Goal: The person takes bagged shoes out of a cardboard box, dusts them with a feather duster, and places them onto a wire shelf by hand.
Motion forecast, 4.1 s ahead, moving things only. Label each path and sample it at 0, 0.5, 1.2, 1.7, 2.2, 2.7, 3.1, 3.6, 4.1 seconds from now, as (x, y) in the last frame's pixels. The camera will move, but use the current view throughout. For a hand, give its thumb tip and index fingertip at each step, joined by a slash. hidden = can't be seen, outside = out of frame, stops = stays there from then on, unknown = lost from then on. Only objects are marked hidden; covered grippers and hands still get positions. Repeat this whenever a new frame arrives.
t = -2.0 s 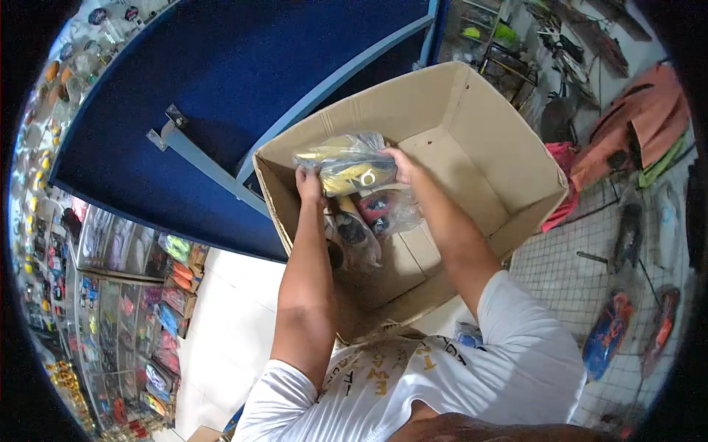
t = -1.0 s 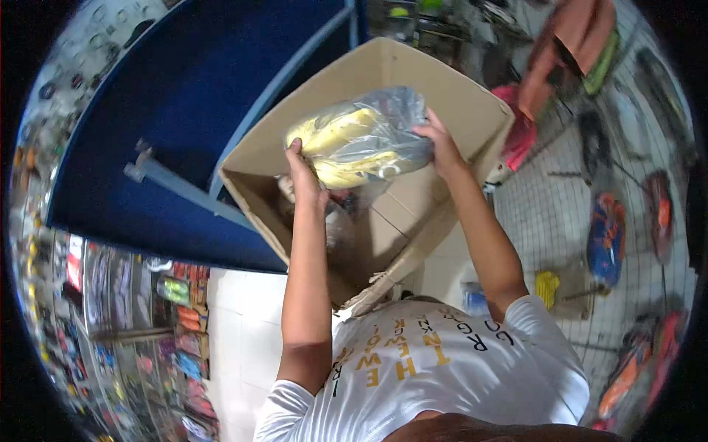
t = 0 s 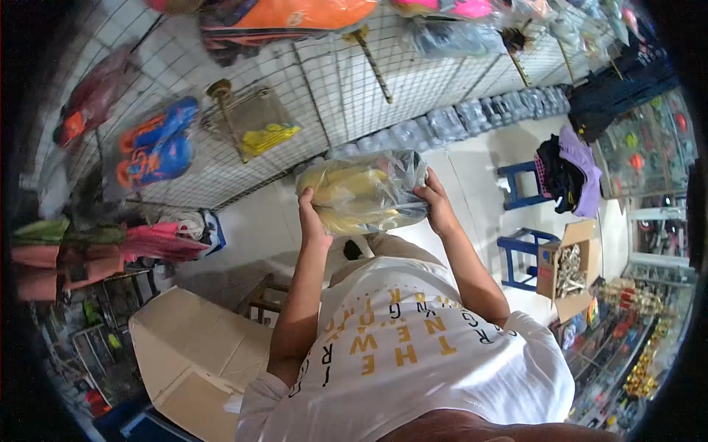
bagged yellow shoes: (363, 192) (444, 150) (527, 117) (557, 96) (543, 89) (548, 88) (554, 86) (559, 96) (563, 100)
black feather duster: (513, 40) (513, 40) (513, 40) (513, 40) (504, 40) (573, 92) (568, 98) (581, 86) (583, 91)
left hand: (307, 187)/(321, 180) (401, 142)/(406, 141) (503, 103)/(498, 105) (543, 88)/(536, 90) (535, 99)/(530, 96) (542, 98)/(537, 92) (548, 93)/(541, 91) (556, 100)/(549, 100) (562, 109)/(557, 109)
right hand: (417, 188)/(417, 164) (483, 146)/(478, 129) (551, 122)/(544, 109) (576, 91)/(564, 84) (518, 38)/(513, 29) (573, 121)/(571, 119) (582, 120)/(582, 122) (590, 109)/(589, 112) (597, 111)/(595, 113)

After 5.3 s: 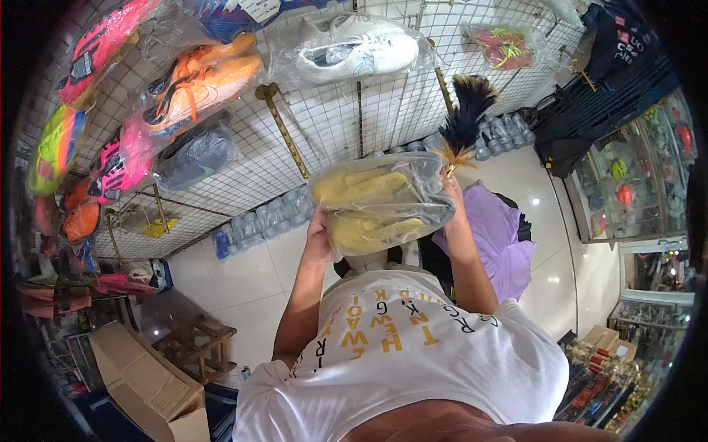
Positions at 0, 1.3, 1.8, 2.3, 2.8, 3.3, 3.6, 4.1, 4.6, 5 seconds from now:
bagged yellow shoes: (381, 203) (372, 213) (368, 205) (375, 200) (383, 192) (371, 170) (370, 172) (367, 183) (371, 170) (365, 189)
black feather duster: (462, 127) (412, 145) (421, 137) (428, 133) (454, 129) (367, 223) (367, 212) (409, 153) (372, 230) (399, 171)
left hand: (336, 221)/(334, 190) (337, 216)/(350, 212) (329, 221)/(348, 218) (350, 215)/(364, 212) (340, 199)/(364, 198) (329, 190)/(350, 182) (327, 183)/(351, 175) (331, 189)/(354, 181) (323, 188)/(346, 177) (330, 194)/(348, 185)
right hand: (437, 175)/(439, 173) (423, 190)/(422, 188) (413, 189)/(418, 185) (418, 183)/(428, 188) (432, 183)/(438, 179) (419, 231)/(426, 230) (407, 234)/(417, 231) (426, 203)/(437, 210) (419, 235)/(426, 236) (424, 212)/(433, 217)

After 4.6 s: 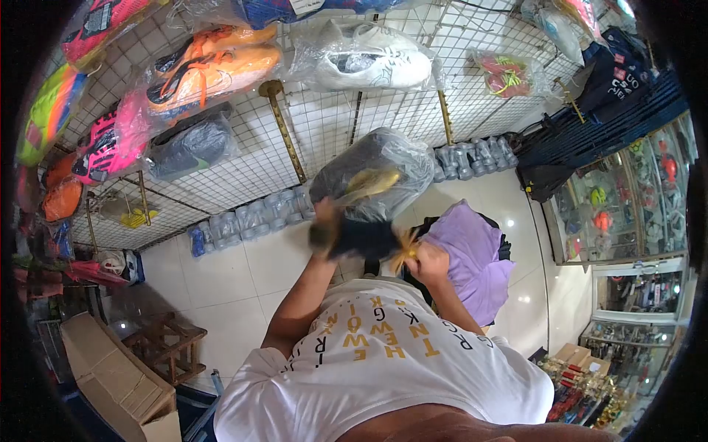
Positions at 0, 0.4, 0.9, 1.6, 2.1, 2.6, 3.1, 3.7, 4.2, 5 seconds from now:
bagged yellow shoes: (372, 181) (365, 199) (368, 190) (370, 206) (377, 207) (359, 217) (332, 220) (332, 223) (321, 212) (381, 185)
black feather duster: (371, 241) (406, 187) (369, 231) (454, 140) (458, 133) (342, 185) (385, 198) (341, 146) (299, 117) (360, 110)
left hand: (322, 194)/(346, 186) (330, 201)/(348, 194) (325, 212)/(343, 201) (322, 211)/(344, 204) (338, 209)/(355, 204) (335, 219)/(360, 214) (304, 214)/(324, 205) (308, 221)/(326, 213) (299, 211)/(316, 202) (344, 182)/(363, 176)
right hand: (414, 249)/(421, 250) (421, 226)/(429, 232) (407, 240)/(418, 242) (430, 189)/(423, 182) (420, 191)/(421, 185) (345, 247)/(349, 232) (403, 240)/(408, 236) (390, 167)/(392, 159) (344, 109)/(341, 100) (439, 199)/(426, 180)

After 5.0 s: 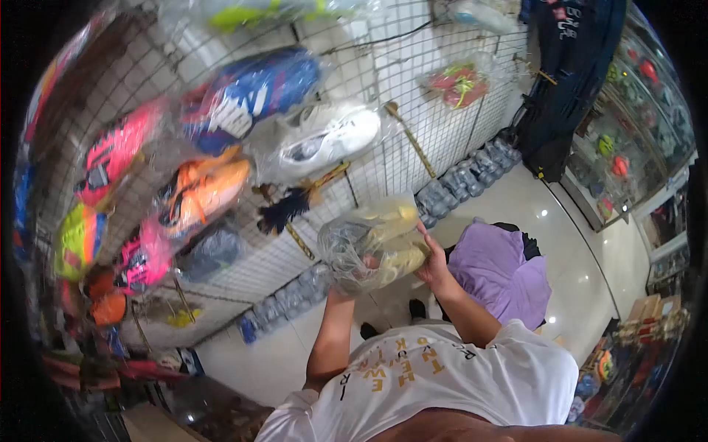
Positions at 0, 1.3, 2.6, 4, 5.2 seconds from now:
bagged yellow shoes: (372, 242) (475, 97) hidden hidden hidden
left hand: (340, 250)/(355, 239) (380, 83)/(423, 78) unknown
right hand: (426, 235)/(413, 222) (549, 141)/(541, 88) unknown

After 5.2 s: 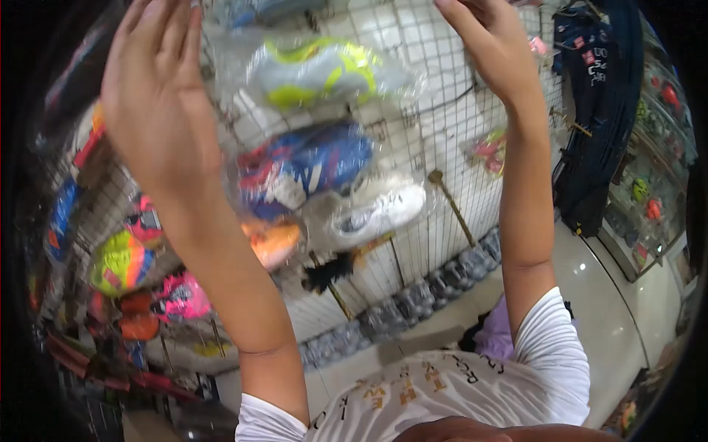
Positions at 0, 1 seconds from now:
left hand: (137, 13)/outside (332, 364)/(329, 355)
right hand: outside (366, 343)/(365, 338)

